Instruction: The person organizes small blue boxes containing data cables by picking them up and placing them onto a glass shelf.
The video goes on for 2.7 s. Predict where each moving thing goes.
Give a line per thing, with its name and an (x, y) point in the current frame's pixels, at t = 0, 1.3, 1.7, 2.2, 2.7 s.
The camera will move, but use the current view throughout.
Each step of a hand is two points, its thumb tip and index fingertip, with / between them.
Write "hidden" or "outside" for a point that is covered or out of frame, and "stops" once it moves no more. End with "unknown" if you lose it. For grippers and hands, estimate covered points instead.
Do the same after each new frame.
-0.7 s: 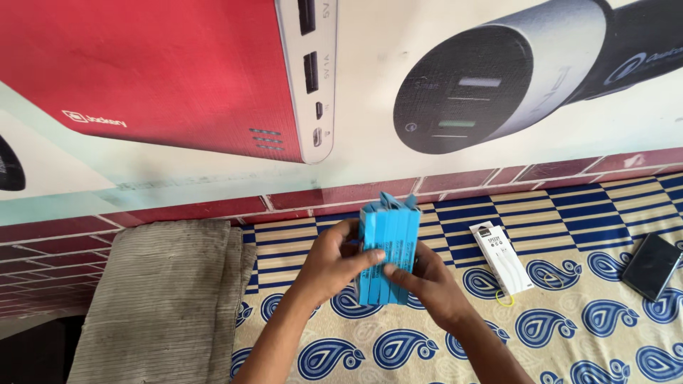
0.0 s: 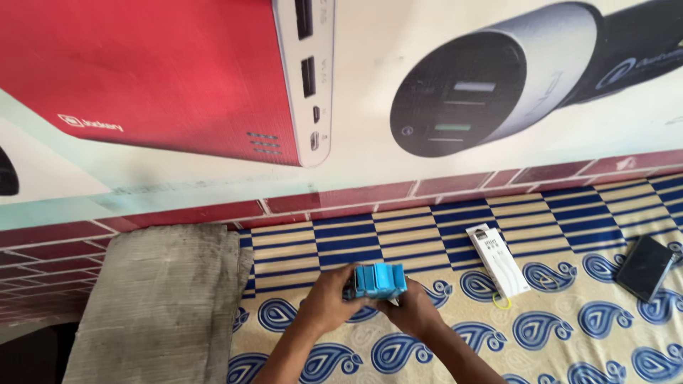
bunch of small blue boxes: (379, 284) (370, 279) (304, 225) hidden hidden
left hand: (372, 302)/(367, 258) (371, 307)/(358, 258) (272, 270)/(269, 184) unknown
right hand: (371, 304)/(377, 289) (372, 299)/(380, 285) (335, 230)/(331, 172) unknown

